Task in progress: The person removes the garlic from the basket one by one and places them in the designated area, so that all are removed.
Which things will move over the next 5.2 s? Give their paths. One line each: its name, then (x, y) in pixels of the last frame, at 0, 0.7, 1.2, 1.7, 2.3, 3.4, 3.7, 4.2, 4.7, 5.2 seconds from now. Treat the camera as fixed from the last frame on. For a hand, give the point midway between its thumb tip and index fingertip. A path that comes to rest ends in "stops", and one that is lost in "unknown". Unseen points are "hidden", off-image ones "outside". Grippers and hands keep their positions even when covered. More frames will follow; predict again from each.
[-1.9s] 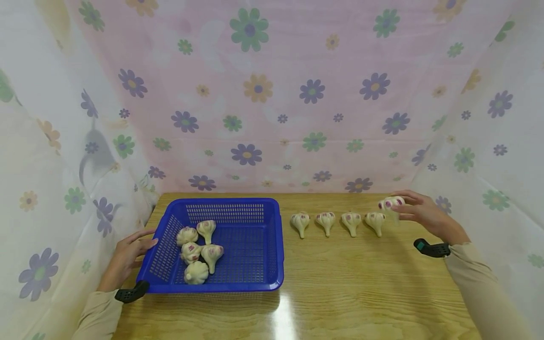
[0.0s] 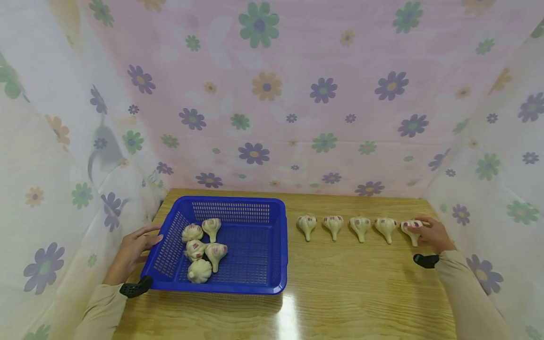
right hand: (418, 222) (420, 221) (427, 220) (424, 212) (386, 202) (302, 220) (285, 224) (264, 229) (250, 235) (237, 236)

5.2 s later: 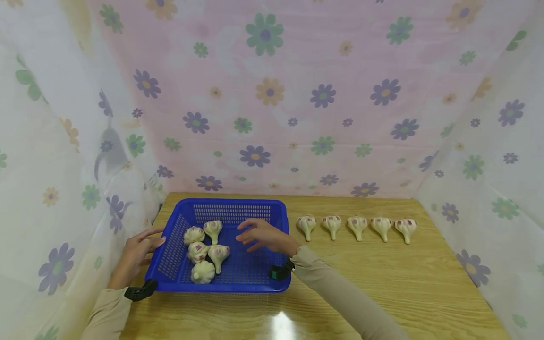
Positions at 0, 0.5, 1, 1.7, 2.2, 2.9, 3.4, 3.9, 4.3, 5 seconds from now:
white garlic bulb with purple marks: (218, 255) (218, 255) (217, 255) (217, 256) (224, 251) (228, 243) (232, 236) (239, 235) (246, 231) (261, 227)
right hand: (241, 235) (231, 241) (222, 248) (218, 252) (225, 247) (230, 239) (236, 232) (245, 231) (252, 228) (270, 223)

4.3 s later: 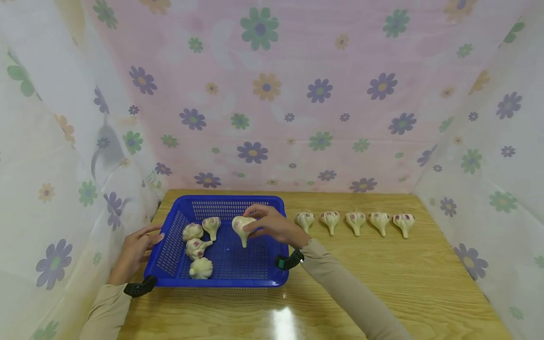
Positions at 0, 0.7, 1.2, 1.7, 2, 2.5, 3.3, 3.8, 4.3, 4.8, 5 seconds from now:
white garlic bulb with purple marks: (243, 228) (259, 223) (270, 219) (279, 219) (285, 219) (298, 221) (306, 242) (307, 251) stops
right hand: (249, 224) (267, 219) (278, 216) (288, 214) (293, 213) (303, 215) (311, 237) (312, 247) stops

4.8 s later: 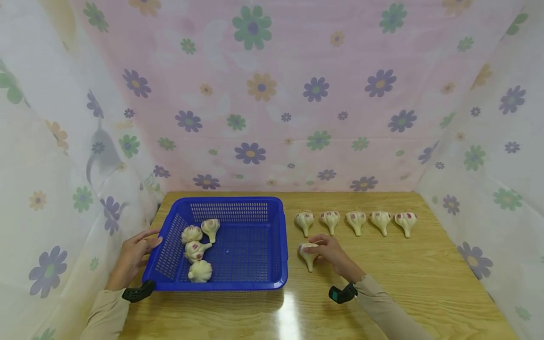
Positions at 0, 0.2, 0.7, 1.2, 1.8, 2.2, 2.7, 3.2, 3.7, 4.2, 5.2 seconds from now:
right hand: (312, 247) (312, 248) (311, 242) (307, 223) (282, 217) (265, 216) (249, 215) (235, 218) (222, 222) (213, 222) (215, 223)

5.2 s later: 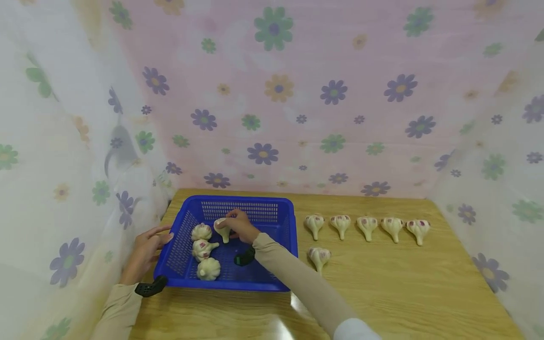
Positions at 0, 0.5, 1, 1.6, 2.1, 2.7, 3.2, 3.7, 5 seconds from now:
white garlic bulb with purple marks: (223, 228) (225, 225) (227, 223) (235, 221) (243, 220) (257, 219) (268, 217) (278, 217) (305, 219)
right hand: (225, 222) (226, 220) (230, 218) (237, 216) (246, 215) (262, 214) (273, 213) (283, 212) (311, 213)

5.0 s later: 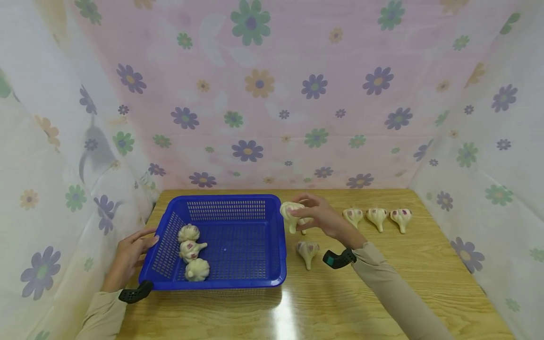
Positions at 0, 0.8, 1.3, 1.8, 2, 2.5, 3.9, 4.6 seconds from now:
white garlic bulb with purple marks: (292, 213) (308, 223) (321, 231) (328, 239) (330, 240) (334, 245) stops
right hand: (297, 208) (314, 216) (328, 224) (335, 232) (336, 235) (339, 238) (343, 232) (323, 225)

